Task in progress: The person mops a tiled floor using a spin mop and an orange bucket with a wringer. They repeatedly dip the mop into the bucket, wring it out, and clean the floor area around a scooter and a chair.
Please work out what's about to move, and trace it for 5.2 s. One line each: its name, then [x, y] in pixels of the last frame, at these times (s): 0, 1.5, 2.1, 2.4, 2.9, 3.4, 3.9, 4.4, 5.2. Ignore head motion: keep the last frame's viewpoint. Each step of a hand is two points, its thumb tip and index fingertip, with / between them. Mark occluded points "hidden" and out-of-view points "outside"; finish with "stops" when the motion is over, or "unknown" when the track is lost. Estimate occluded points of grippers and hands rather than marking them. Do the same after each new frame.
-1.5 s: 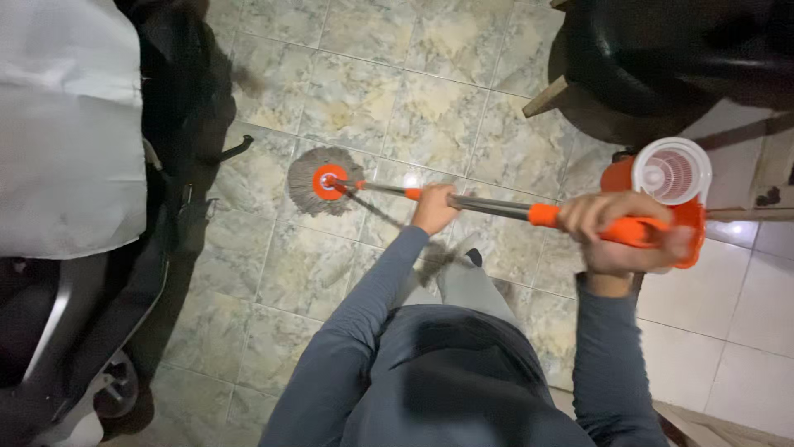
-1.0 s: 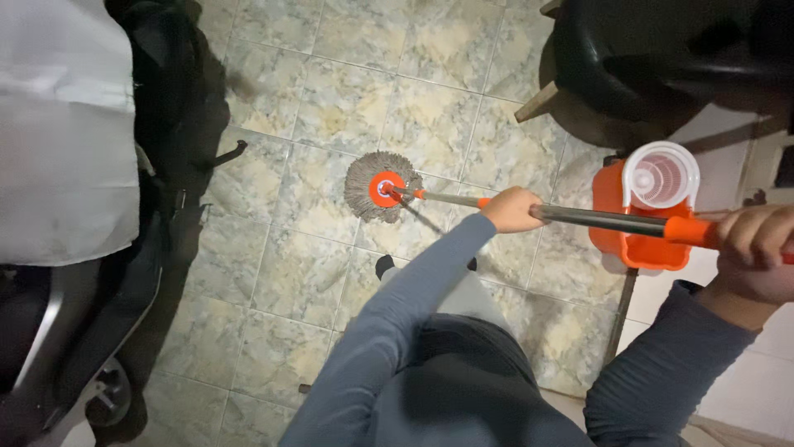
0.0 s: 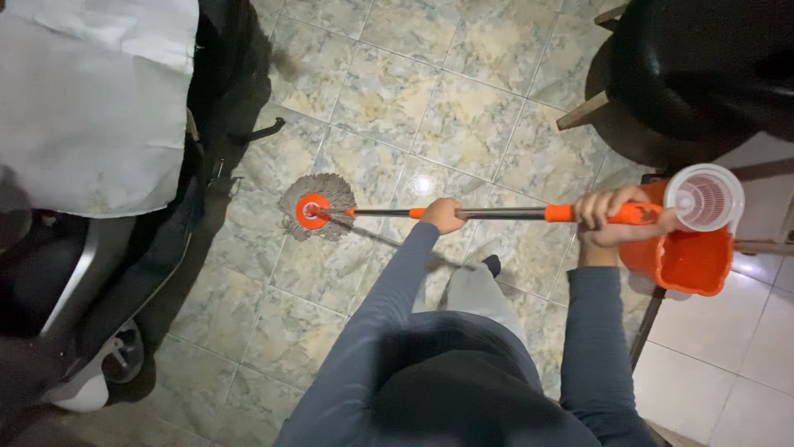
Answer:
orange-handled spin mop: [417, 214] [484, 267] [582, 248] [574, 243] [485, 268] [393, 310] [340, 346] [396, 327] [580, 267]
left hand: [466, 218]/[459, 218] [518, 260]/[513, 261] [651, 253]/[641, 250] [642, 246]/[634, 243] [533, 244]/[529, 241] [433, 276]/[427, 277] [384, 307]/[371, 306] [436, 289]/[436, 279] [653, 271]/[649, 258]
right hand: [684, 222]/[614, 218] outside/[729, 301] outside outside outside/[732, 230] [571, 231]/[524, 245] [457, 276]/[431, 291] [582, 281]/[533, 289] outside

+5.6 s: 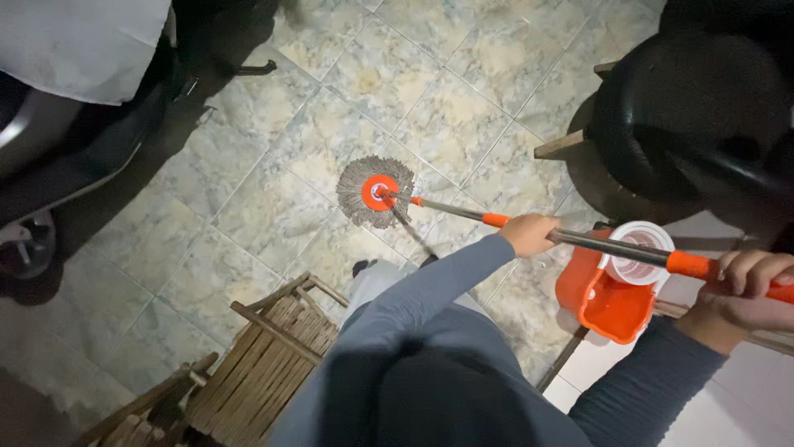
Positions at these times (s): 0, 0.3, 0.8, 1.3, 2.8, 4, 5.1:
orange-handled spin mop: [495, 220] [446, 206] [316, 168] [278, 156] [391, 213] [372, 188] [348, 152]
left hand: [555, 240]/[550, 234] [498, 228]/[497, 222] [351, 190]/[351, 186] [325, 181]/[326, 175] [441, 248]/[431, 243] [414, 222]/[409, 221] [379, 189]/[370, 190]
right hand: outside/[765, 281] [723, 290]/[661, 257] [451, 240]/[420, 217] [416, 190]/[386, 192] [627, 340]/[565, 319] [549, 317]/[507, 314] [452, 276]/[426, 271]

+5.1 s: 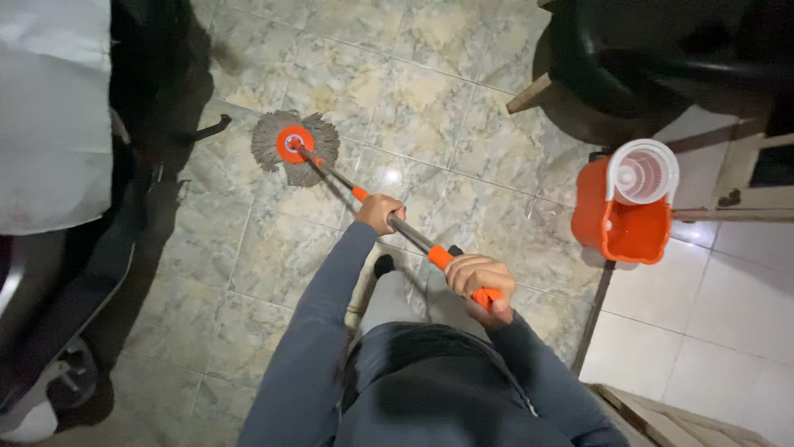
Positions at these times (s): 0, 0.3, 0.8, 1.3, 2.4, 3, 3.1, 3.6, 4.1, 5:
orange-handled spin mop: [361, 195] [392, 196] [441, 213] [390, 185] [432, 175] [433, 138] [427, 131] [458, 138] [534, 164] [513, 93]
left hand: [402, 211]/[394, 215] [433, 213]/[423, 216] [471, 236]/[461, 240] [414, 213]/[405, 215] [453, 215]/[472, 209] [451, 179]/[454, 180] [444, 176]/[448, 177] [479, 196]/[464, 187] [548, 214]/[539, 210] [527, 130]/[521, 131]
right hand: [500, 303]/[473, 296] [529, 297]/[526, 306] [597, 386]/[569, 371] [510, 361]/[471, 321] [535, 350]/[508, 336] [534, 271]/[509, 267] [522, 259]/[501, 259] [553, 251]/[546, 274] [768, 343]/[696, 307] [699, 163]/[662, 163]

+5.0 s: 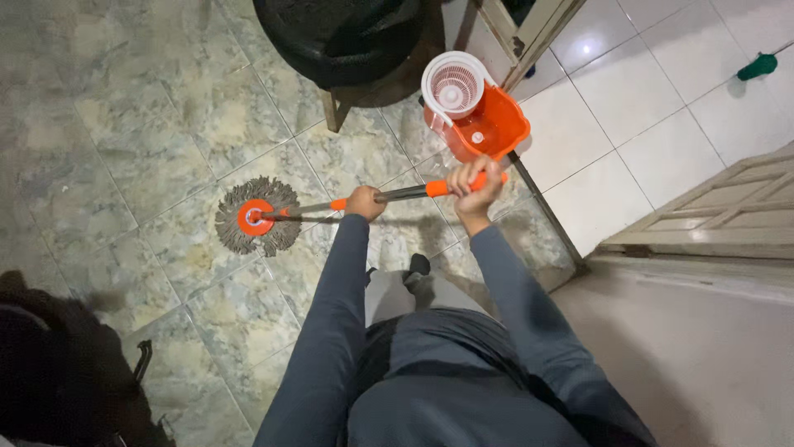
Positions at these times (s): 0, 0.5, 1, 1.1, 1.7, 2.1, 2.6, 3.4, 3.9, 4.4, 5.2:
orange-handled spin mop: [339, 205] [320, 198] [318, 214] [318, 216] [342, 213] [348, 214] [318, 239] [290, 278] [334, 258] [336, 257] [264, 428]
left hand: [383, 199]/[382, 201] [365, 179]/[363, 181] [361, 194]/[360, 196] [363, 195]/[363, 196] [393, 188]/[393, 188] [401, 183]/[400, 186] [368, 212]/[366, 213] [336, 244]/[335, 246] [385, 214]/[381, 217] [383, 210]/[379, 214] [286, 369]/[282, 371]
right hand: [497, 163]/[476, 178] [458, 104]/[440, 126] [452, 115]/[433, 137] [462, 116]/[439, 140] [522, 102]/[494, 134] [531, 95]/[503, 123] [466, 144]/[446, 165] [412, 194]/[395, 213] [486, 124]/[466, 150] [480, 108]/[458, 136] outside

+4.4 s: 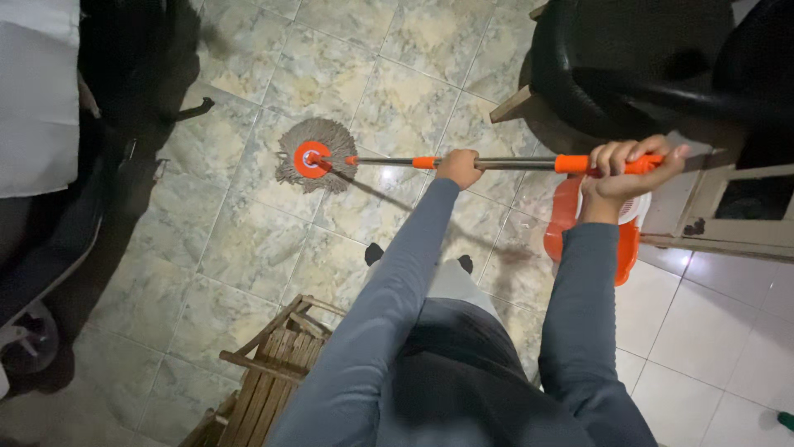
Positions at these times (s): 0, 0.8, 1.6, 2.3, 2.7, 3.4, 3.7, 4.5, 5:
orange-handled spin mop: [423, 163] [288, 218] [261, 349] [276, 325] [324, 286] [329, 269] [312, 284] [306, 270] [329, 239]
left hand: [481, 167]/[473, 167] [318, 200]/[313, 199] outside [195, 418]/[198, 420] [243, 367]/[243, 365] [221, 357]/[219, 361] [189, 398]/[223, 407] [204, 380]/[239, 389] [265, 337]/[287, 349]
right hand: [689, 153]/[637, 160] [246, 262]/[248, 245] [279, 388]/[276, 384] [273, 341]/[279, 335] [315, 307]/[316, 302] [317, 282]/[328, 277] [297, 306]/[311, 298] [301, 292]/[313, 288] [333, 266]/[338, 262]

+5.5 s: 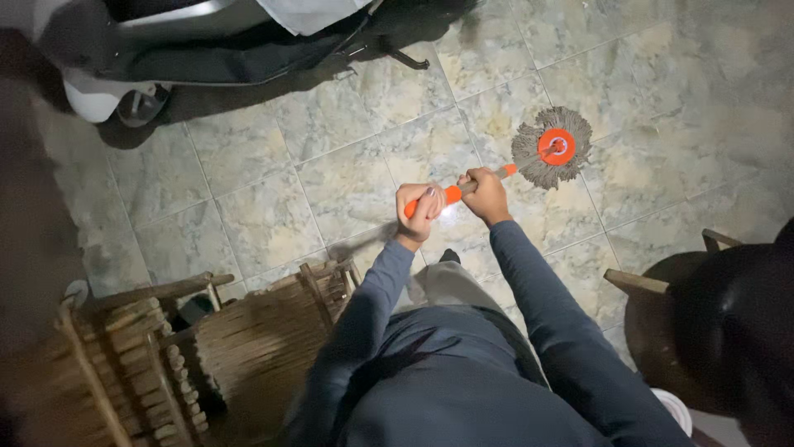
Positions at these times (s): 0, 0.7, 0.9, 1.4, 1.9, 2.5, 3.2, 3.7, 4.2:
orange-handled spin mop: [506, 171] [480, 172] [512, 165] [596, 133] [613, 89] [580, 86] [627, 97] [691, 81] [608, 67]
left hand: [430, 188]/[424, 214] [362, 188]/[363, 212] [410, 182]/[406, 204] [507, 142]/[501, 166] [528, 93]/[518, 122] [469, 84]/[465, 109] [540, 112]/[530, 136] [616, 100]/[601, 125] [488, 43]/[482, 69]
right hand: [462, 178]/[467, 181] [421, 184]/[426, 183] [453, 177]/[457, 177] [530, 161]/[536, 152] [542, 114]/[551, 113] [502, 118]/[509, 110] [555, 132]/[560, 124] [605, 111]/[616, 115] [519, 77]/[528, 91]

